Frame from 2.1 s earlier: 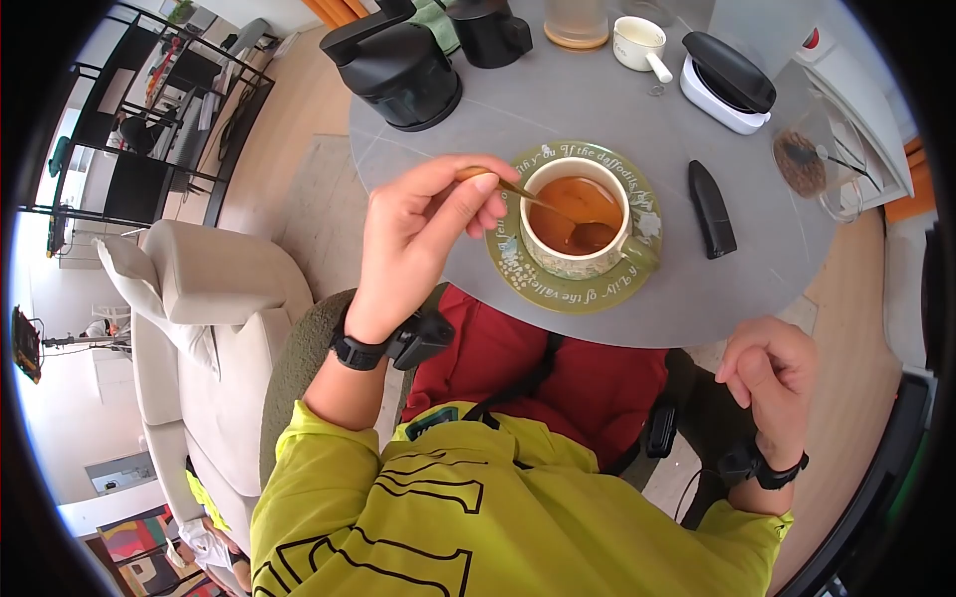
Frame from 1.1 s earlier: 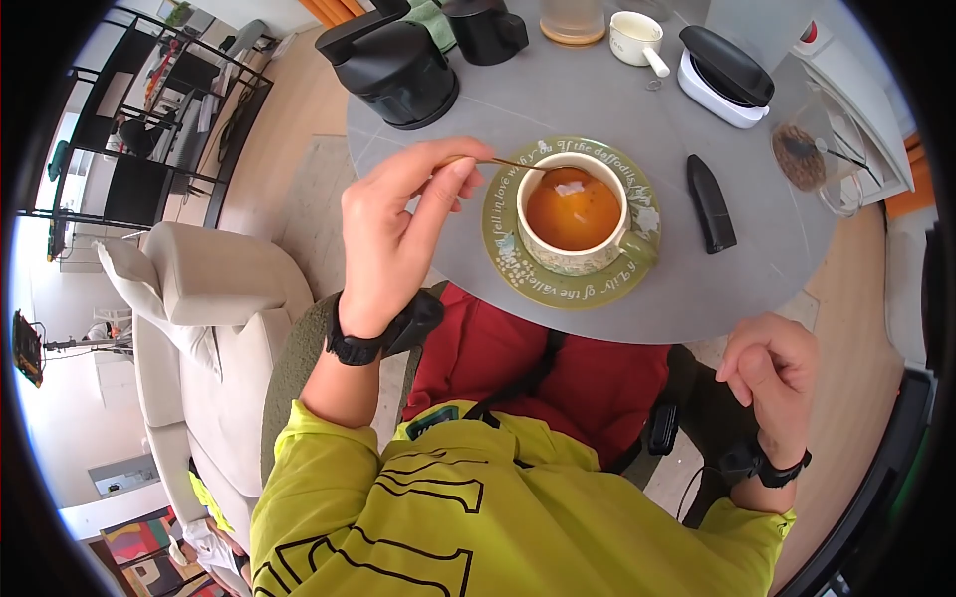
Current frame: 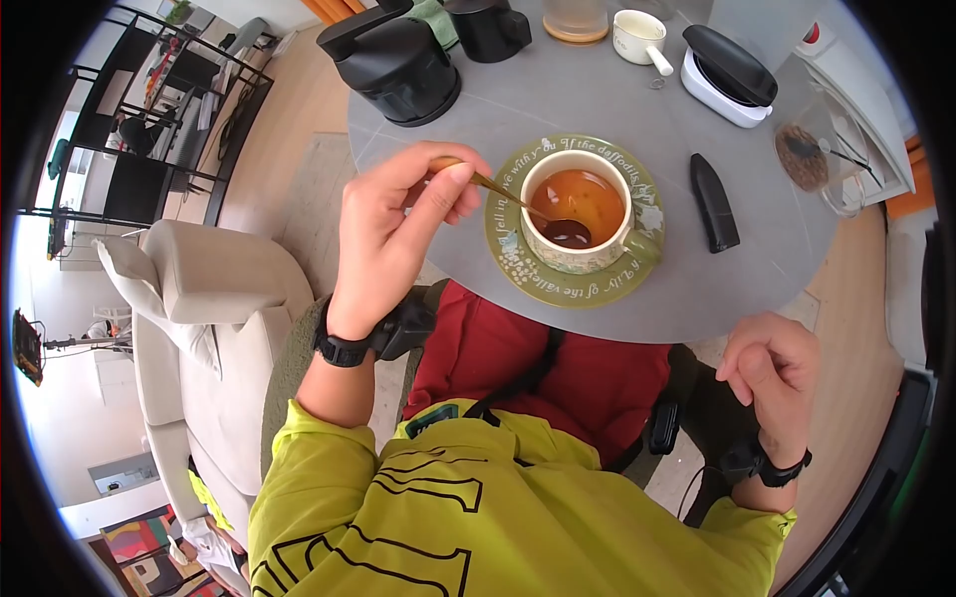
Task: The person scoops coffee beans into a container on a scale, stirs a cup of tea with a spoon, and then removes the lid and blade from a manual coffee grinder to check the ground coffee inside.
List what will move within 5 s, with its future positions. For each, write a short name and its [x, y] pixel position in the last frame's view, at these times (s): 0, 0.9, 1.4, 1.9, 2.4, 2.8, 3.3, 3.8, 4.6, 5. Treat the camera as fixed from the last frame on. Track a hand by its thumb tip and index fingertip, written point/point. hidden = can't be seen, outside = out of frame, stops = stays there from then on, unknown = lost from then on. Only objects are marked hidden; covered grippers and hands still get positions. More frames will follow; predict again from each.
long gold spoon: [515, 199] [528, 204] [507, 176] [534, 199] [501, 189] [538, 172] [487, 171] [462, 192] [475, 199] [493, 209]
left hand: [461, 170]/[479, 168] [473, 173]/[493, 171] [453, 169]/[472, 160] [487, 179]/[508, 172] [446, 170]/[465, 163] [482, 163]/[500, 154] [393, 172]/[422, 156] [387, 190]/[418, 176] [409, 191]/[437, 180] [424, 199]/[452, 188]
right hand: [742, 348]/[726, 369] [741, 341]/[724, 363] [740, 345]/[724, 366] [738, 343]/[722, 364] [740, 344]/[724, 365] [741, 349]/[724, 368] [731, 344]/[718, 366] [704, 350]/[694, 373] [689, 361]/[684, 383] [686, 361]/[679, 380]

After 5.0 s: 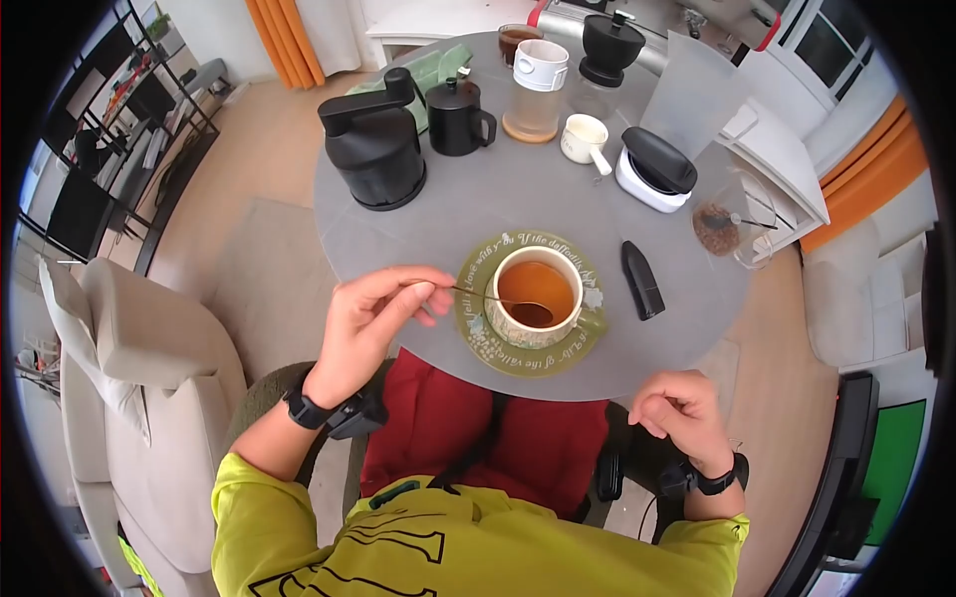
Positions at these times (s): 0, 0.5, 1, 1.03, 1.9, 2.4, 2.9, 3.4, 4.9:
long gold spoon: [484, 297] [480, 288] [476, 287] [473, 284] [440, 253] [424, 233] [409, 222] [405, 220] [400, 216]
floral teacup with green handle: [535, 297] [535, 297] [535, 297] [535, 297] [537, 295] [537, 294] [558, 292] [554, 274] [548, 280]
left hand: [425, 286]/[448, 278] [410, 281]/[435, 274] [410, 283]/[434, 277] [410, 283]/[434, 276] [356, 236]/[381, 229] [336, 221]/[357, 213] [323, 209]/[341, 203] [320, 213]/[339, 206] [307, 209]/[329, 206]
right hand: [640, 401]/[635, 417] [638, 395]/[633, 413] [641, 387]/[634, 406] [642, 385]/[635, 405] [592, 324]/[585, 326] [596, 308]/[592, 332] [632, 330]/[632, 338] [659, 315]/[643, 323] [630, 296]/[612, 323]

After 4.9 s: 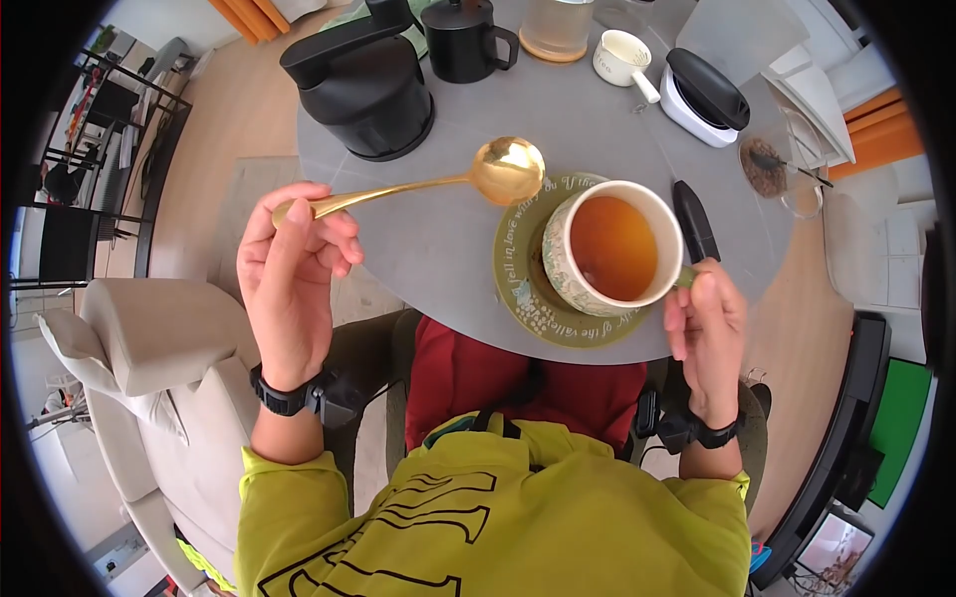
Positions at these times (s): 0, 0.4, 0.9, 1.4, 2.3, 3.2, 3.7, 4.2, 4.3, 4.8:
long gold spoon: [418, 185] [425, 191] [439, 200] [508, 241] [568, 254] [570, 279] [583, 234] [593, 246] [582, 231] [596, 273]
floral teacup with green handle: [612, 248] [593, 253] stops
left hand: [288, 204]/[319, 189] [298, 207]/[326, 192] [310, 217]/[340, 195] [391, 242]/[414, 222] [514, 252]/[519, 236] [523, 251]/[531, 242] [533, 223]/[541, 210] [545, 224]/[556, 209] [533, 220]/[541, 205] [553, 246]/[570, 239]
right hand: [705, 270]/[682, 297] [676, 272]/[658, 305] [670, 278]/[652, 307] [675, 301]/[670, 288] [753, 347]/[738, 351] [767, 343]/[749, 350] [766, 341]/[748, 346] unknown

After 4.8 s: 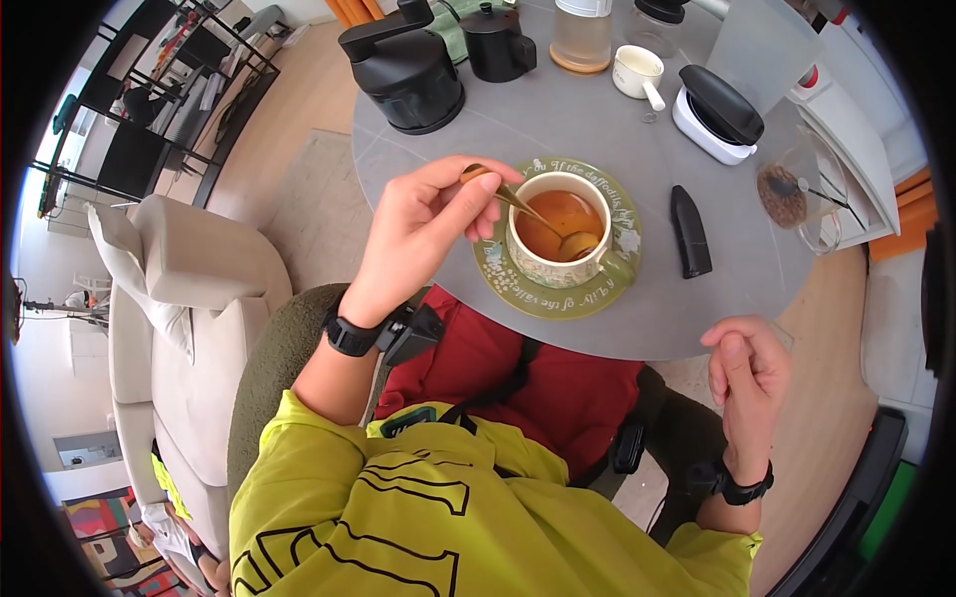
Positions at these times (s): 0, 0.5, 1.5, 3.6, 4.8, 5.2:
long gold spoon: [535, 215] [504, 191] [535, 200] [519, 211] [498, 202] [534, 190]
left hand: [491, 179]/[514, 182] [460, 161]/[478, 163] [490, 169]/[514, 174] [473, 174]/[492, 178] [459, 168]/[473, 171] [490, 165]/[512, 167]

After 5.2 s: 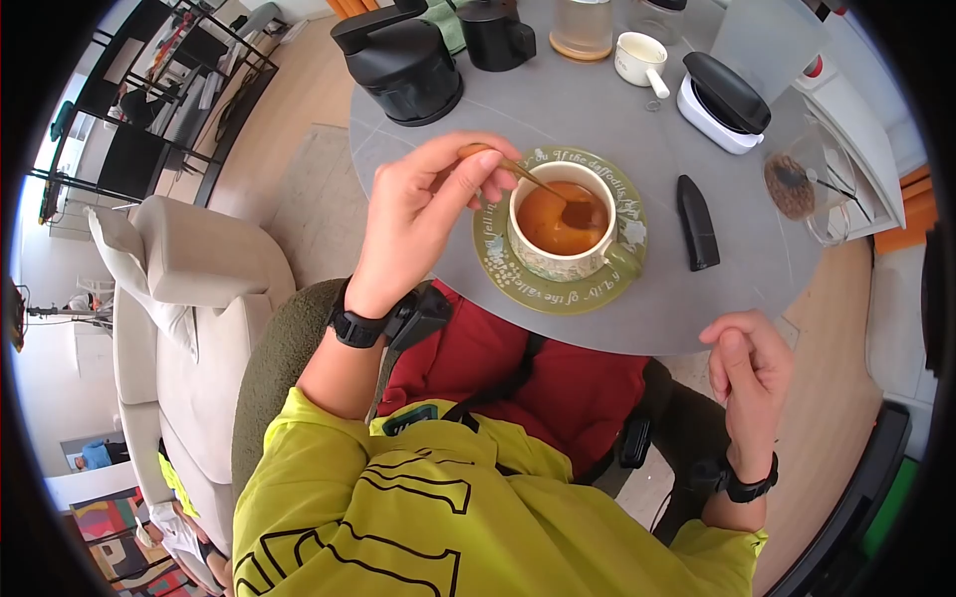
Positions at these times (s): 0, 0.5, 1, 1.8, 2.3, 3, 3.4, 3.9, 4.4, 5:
long gold spoon: [535, 181] [504, 203] [507, 172] [500, 185] [535, 176] [538, 187] [507, 206] [511, 170] [542, 191] [523, 201]
left hand: [489, 155]/[511, 157] [466, 170]/[482, 172] [462, 156]/[477, 153] [456, 162]/[471, 159] [490, 162]/[507, 158] [493, 164]/[510, 160] [463, 169]/[479, 170] [466, 153]/[481, 151] [499, 161]/[518, 161] [478, 171]/[496, 172]

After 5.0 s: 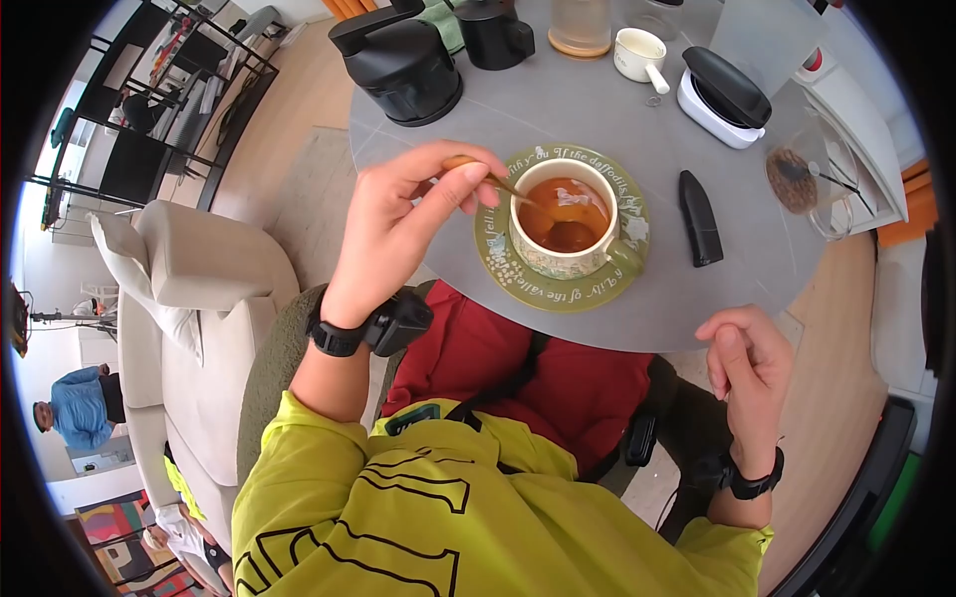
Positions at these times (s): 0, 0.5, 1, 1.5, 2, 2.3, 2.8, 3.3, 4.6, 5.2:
long gold spoon: [523, 199] [500, 188] [533, 170] [528, 198] [496, 169] [477, 171] [474, 185] [478, 203] [465, 182] [420, 138]
left hand: [477, 169]/[495, 170] [456, 158]/[472, 156] [483, 151]/[501, 148] [483, 162]/[499, 165] [452, 167]/[469, 157] [404, 165]/[430, 153] [395, 185]/[422, 175] [403, 195]/[427, 185] [381, 160]/[409, 159] [328, 132]/[353, 124]

